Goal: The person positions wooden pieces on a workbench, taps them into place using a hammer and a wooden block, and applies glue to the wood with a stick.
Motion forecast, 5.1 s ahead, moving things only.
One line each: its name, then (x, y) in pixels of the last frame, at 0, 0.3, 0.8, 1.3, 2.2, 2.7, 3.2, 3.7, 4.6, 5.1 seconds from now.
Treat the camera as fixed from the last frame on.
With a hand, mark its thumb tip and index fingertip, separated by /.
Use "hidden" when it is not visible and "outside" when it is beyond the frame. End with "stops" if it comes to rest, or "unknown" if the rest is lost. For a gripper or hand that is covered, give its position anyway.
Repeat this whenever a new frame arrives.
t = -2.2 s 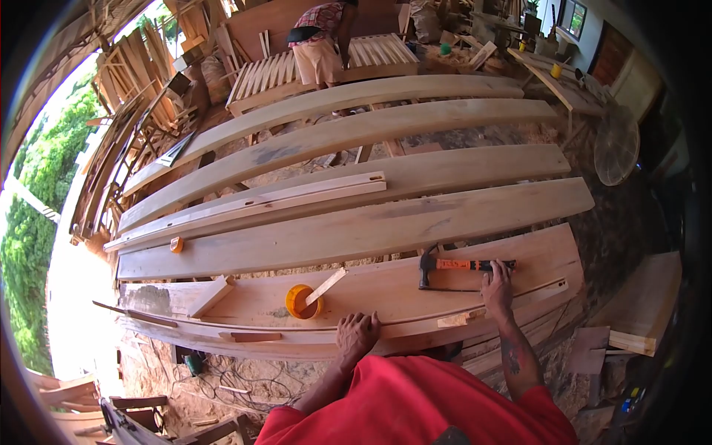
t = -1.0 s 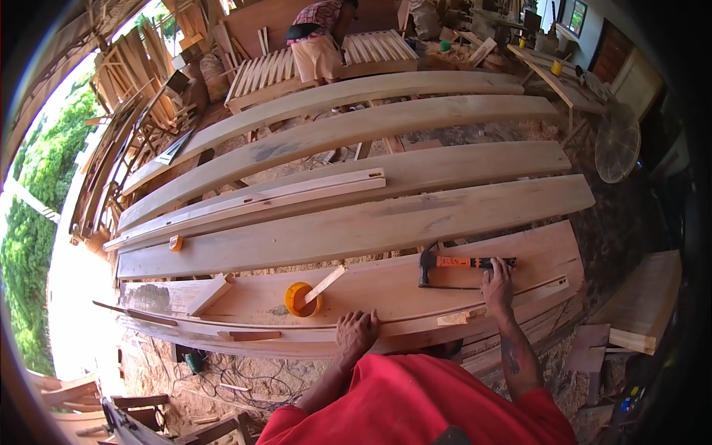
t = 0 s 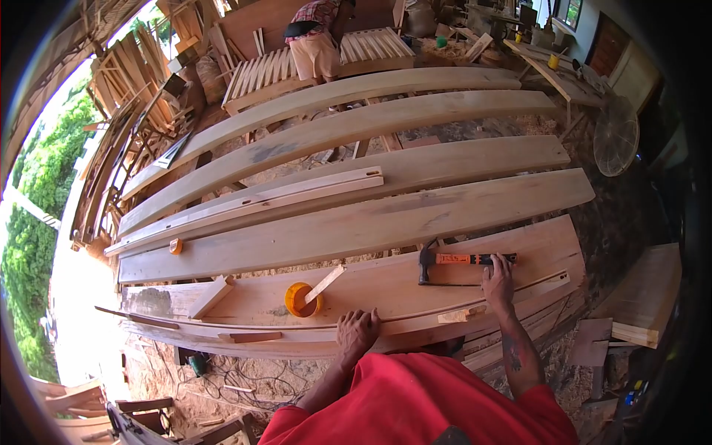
left hand: (375, 313)/(370, 320) (375, 313)/(370, 320) (375, 313)/(370, 320) (375, 313)/(370, 320) (375, 313)/(370, 319) (393, 298)/(380, 289) (423, 294)/(417, 281) (416, 296)/(415, 291) (412, 299)/(415, 300) (407, 294)/(407, 296)
right hand: (487, 269)/(493, 256) (487, 269)/(494, 256) (488, 269)/(494, 256) (488, 269)/(494, 256) (487, 269)/(494, 255) (488, 271)/(495, 257) (488, 269)/(494, 256) (495, 247)/(505, 227) (391, 334)/(377, 342) (386, 325)/(385, 324)

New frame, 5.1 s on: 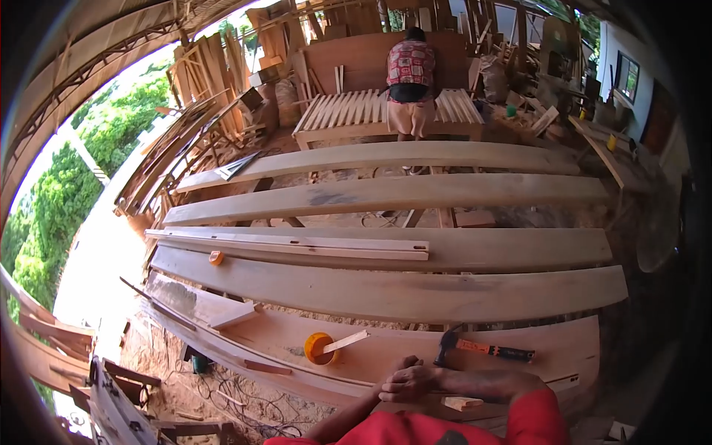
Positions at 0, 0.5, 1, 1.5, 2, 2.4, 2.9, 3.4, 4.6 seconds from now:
left hand: (420, 369)/(420, 370) (421, 372)/(419, 368) (411, 349)/(401, 336) (386, 304)/(356, 268) (321, 165)/(305, 161) (390, 372)/(398, 363) (385, 374)/(382, 369) stops
right hand: (392, 392)/(390, 390) (400, 390)/(400, 383) (502, 358)/(511, 350) (514, 371)/(518, 373) (515, 368)/(518, 372) (547, 359)/(546, 365) (543, 363)/(545, 364) stops

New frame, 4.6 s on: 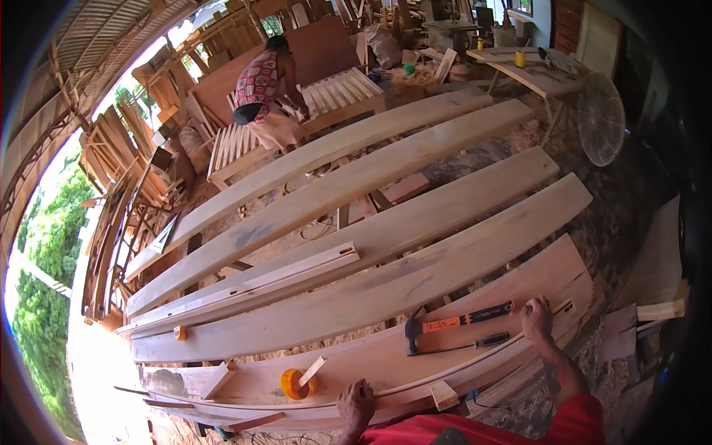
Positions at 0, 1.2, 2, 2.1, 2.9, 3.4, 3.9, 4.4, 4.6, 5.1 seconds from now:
short pale wooden block: (444, 395) (444, 395) (444, 395) (444, 395) (444, 395) (444, 395) (444, 395) (448, 404) (449, 406) (459, 397)
left hand: (366, 386)/(363, 382) (367, 386)/(364, 382) (376, 391)/(371, 384) (375, 402)/(374, 394) (354, 356)/(352, 318) (374, 396)/(375, 390) (373, 405)/(369, 391) (471, 402)/(457, 400) (468, 398)/(459, 397) (407, 408)/(401, 388)

